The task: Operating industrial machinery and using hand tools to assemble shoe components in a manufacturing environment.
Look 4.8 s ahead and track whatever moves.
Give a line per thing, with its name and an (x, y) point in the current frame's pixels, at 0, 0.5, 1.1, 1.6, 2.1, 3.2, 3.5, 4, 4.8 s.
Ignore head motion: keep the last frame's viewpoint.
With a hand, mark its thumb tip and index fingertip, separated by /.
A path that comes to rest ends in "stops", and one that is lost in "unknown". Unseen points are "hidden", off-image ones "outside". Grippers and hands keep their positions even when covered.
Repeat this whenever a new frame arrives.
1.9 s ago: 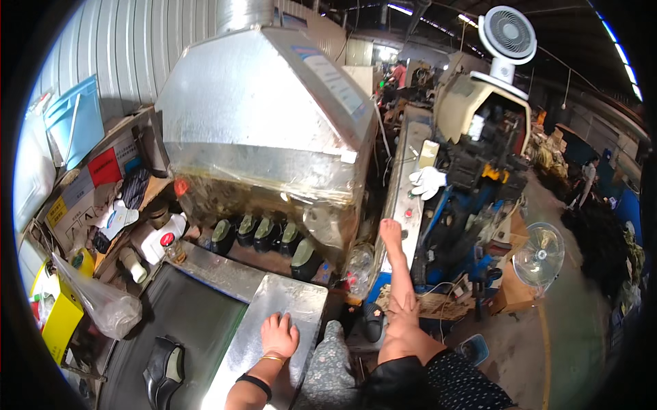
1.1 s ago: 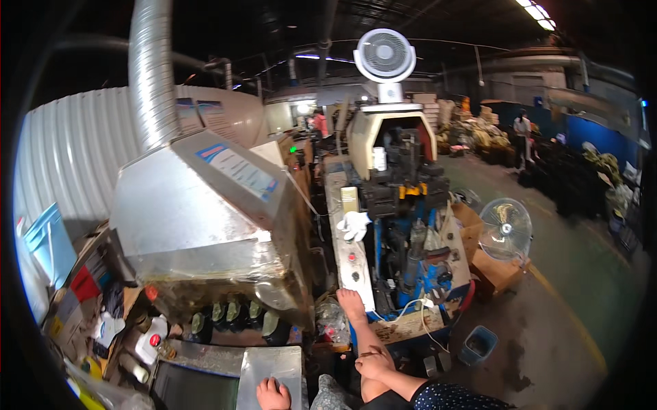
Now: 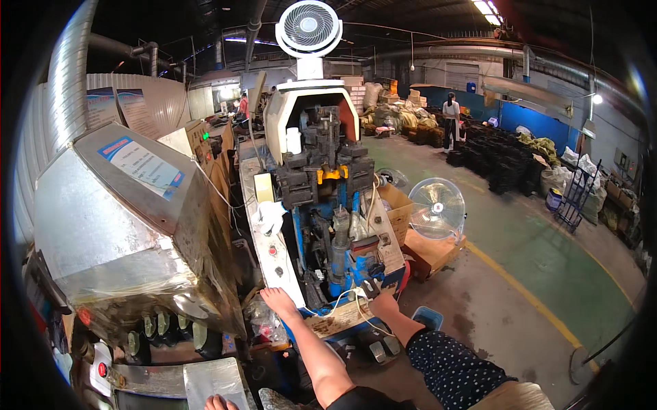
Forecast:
right hand: (372, 302)/(378, 302) (362, 299)/(369, 299) (362, 301)/(367, 301) (364, 302)/(368, 301) (364, 302)/(367, 301) (365, 304)/(368, 302) (374, 293)/(377, 295) (263, 300)/(259, 296) (340, 345)/(336, 326)

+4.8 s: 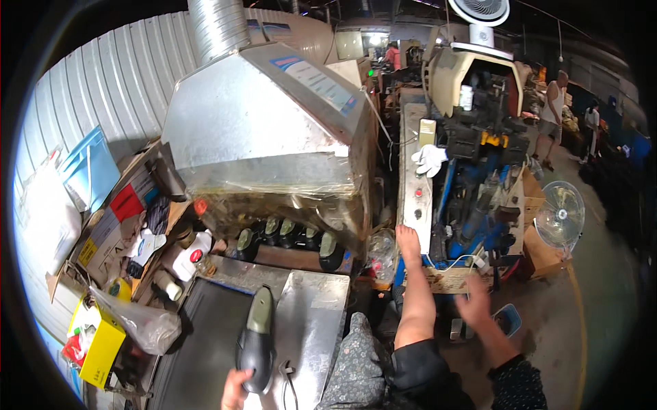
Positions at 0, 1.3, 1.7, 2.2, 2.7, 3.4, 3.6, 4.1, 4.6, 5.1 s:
black shoe upper on green last with white insole: (257, 340) (400, 395) (375, 389) (363, 394) (364, 380) (355, 380) (355, 380) (370, 391) (367, 390) (364, 392)
left hand: (255, 367)/(263, 364) (375, 345)/(389, 349) (362, 365)/(349, 348) (356, 366)/(350, 352) (328, 352)/(342, 348) (330, 373)/(334, 365) (329, 335)/(347, 336) (359, 359)/(362, 347) (367, 361)/(358, 343) (368, 371)/(356, 345)
right hand: (453, 303)/(461, 284) (384, 391)/(385, 363) (383, 385)/(380, 385) (369, 380)/(377, 381) (372, 374)/(376, 360) (366, 375)/(374, 357) (366, 377)/(374, 359) (369, 351)/(359, 343) (367, 350)/(362, 341) (370, 368)/(362, 350)

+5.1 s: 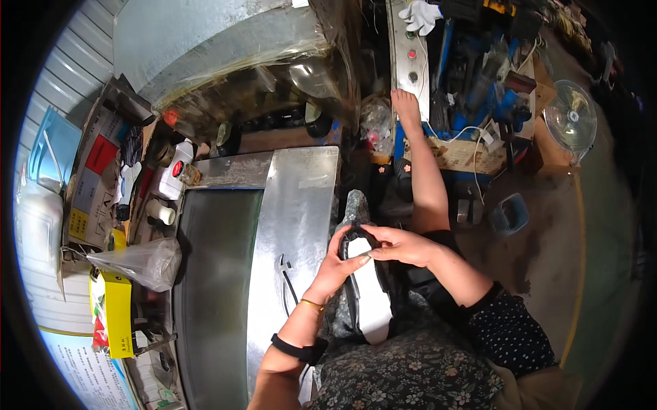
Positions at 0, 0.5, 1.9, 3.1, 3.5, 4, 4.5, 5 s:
black shoe upper on green last with white insole: (366, 287) (360, 284) (244, 138) stops
left hand: (370, 260)/(354, 226) (330, 242)/(334, 222) (240, 159)/(217, 155) (345, 196)/(330, 177) (344, 197)/(329, 178) (342, 198)/(326, 180) stops
right hand: (372, 255)/(362, 232) (381, 314)/(377, 297) (403, 225)/(404, 222) (499, 152)/(511, 149) (504, 152)/(514, 151) (502, 153)/(511, 150) (502, 151)/(511, 149) (495, 152)/(510, 148)

